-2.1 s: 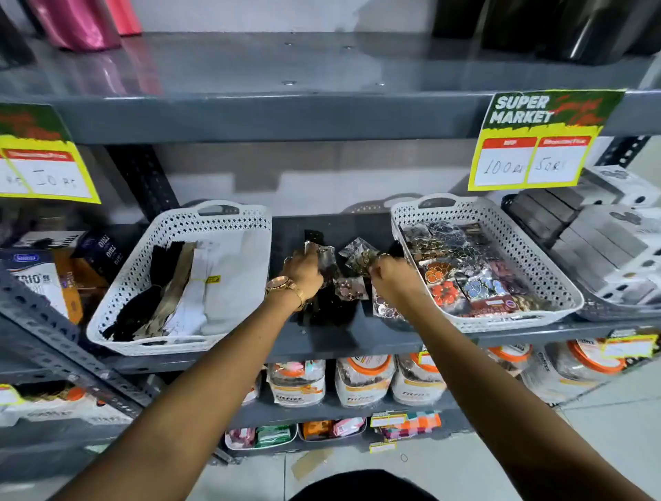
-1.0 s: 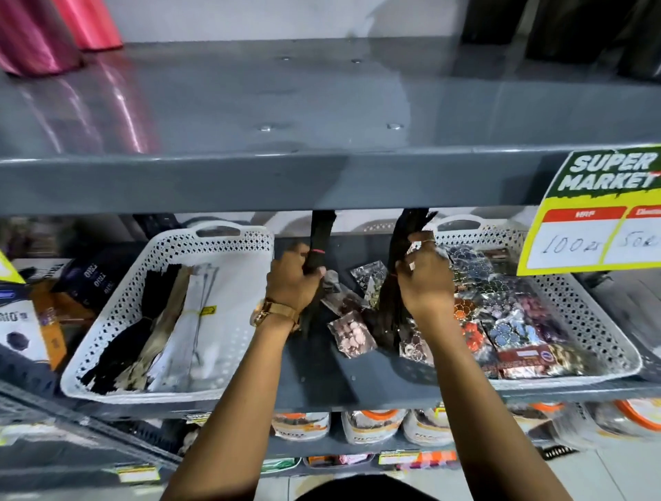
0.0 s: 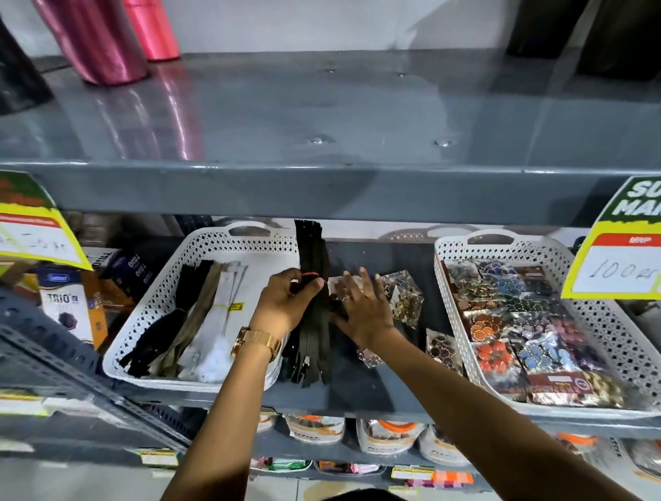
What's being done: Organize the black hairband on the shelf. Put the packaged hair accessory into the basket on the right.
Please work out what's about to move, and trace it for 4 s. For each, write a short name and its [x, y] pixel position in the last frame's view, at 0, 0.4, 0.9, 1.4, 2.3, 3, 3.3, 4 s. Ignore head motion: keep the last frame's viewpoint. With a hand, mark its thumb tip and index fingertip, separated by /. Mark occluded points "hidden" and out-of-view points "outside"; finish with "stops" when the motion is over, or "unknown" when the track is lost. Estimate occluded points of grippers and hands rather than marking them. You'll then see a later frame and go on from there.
black zipper-like hairband bundle: [308, 302] [332, 327] [331, 314] stops
dark brown-black hairband bundle: [320, 305] [342, 330] [340, 317] stops
packet of pink accessories: [370, 355] [397, 360] [402, 355] [406, 355] [413, 342] [410, 297] [532, 343] [502, 367]
packet of dark round accessories: [444, 351] [444, 351] [445, 346] [446, 341] hidden hidden [593, 340] [581, 370]
packet of olive-gold accessories: [403, 296] [426, 296] [418, 292] [433, 314] [420, 305] stops
clear packet of brown accessories: [341, 289] [391, 293] [396, 308] [409, 315] [398, 300] [448, 316] [448, 316] [432, 314]
left hand: [325, 280]/[319, 285] [350, 302]/[342, 312] [330, 305]/[318, 285] [391, 350]/[428, 288] [413, 331]/[403, 306] [414, 305]/[405, 276] [524, 344]/[532, 322] [421, 294]/[403, 290]
right hand: [326, 307]/[339, 282] [372, 306]/[396, 279] [394, 317]/[420, 293] [401, 370]/[432, 340] [447, 307]/[423, 282] [480, 285]/[477, 269] [571, 334]/[567, 319] [470, 294]/[458, 282]

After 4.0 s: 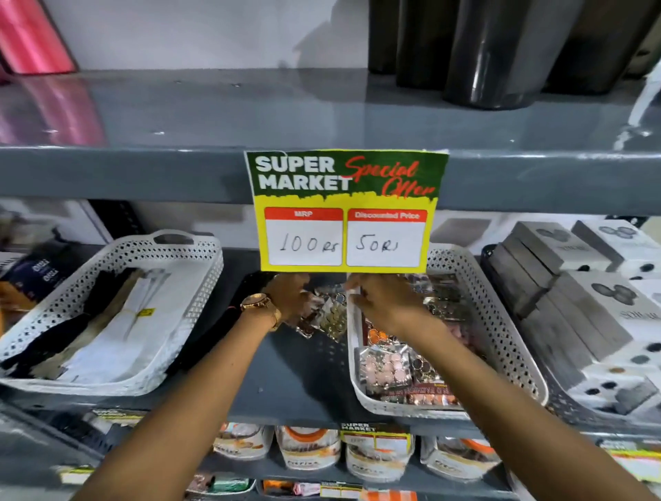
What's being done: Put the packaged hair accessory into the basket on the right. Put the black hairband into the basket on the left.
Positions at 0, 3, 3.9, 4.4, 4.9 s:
clear packet of brown accessories: [307, 313] [323, 284] hidden hidden hidden
left hand: [316, 297]/[306, 294] [311, 280]/[311, 275] [319, 288]/[316, 270] [224, 347]/[234, 314] [212, 340]/[226, 330]
right hand: [352, 295]/[345, 284] [415, 264]/[412, 255] [390, 274]/[399, 264] [221, 367]/[225, 362] [218, 325]/[235, 346]

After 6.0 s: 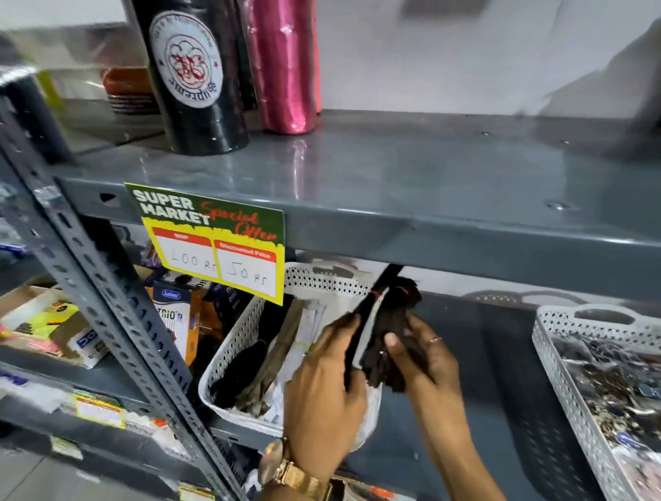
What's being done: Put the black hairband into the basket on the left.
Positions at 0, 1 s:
black zipper-like hairband bundle: [364, 320] [328, 363]
dark brown-black hairband bundle: [390, 331] [356, 362]
left hand: [352, 366]/[359, 310] [313, 394]/[320, 391]
right hand: [383, 342]/[386, 312] [348, 411]/[353, 380]

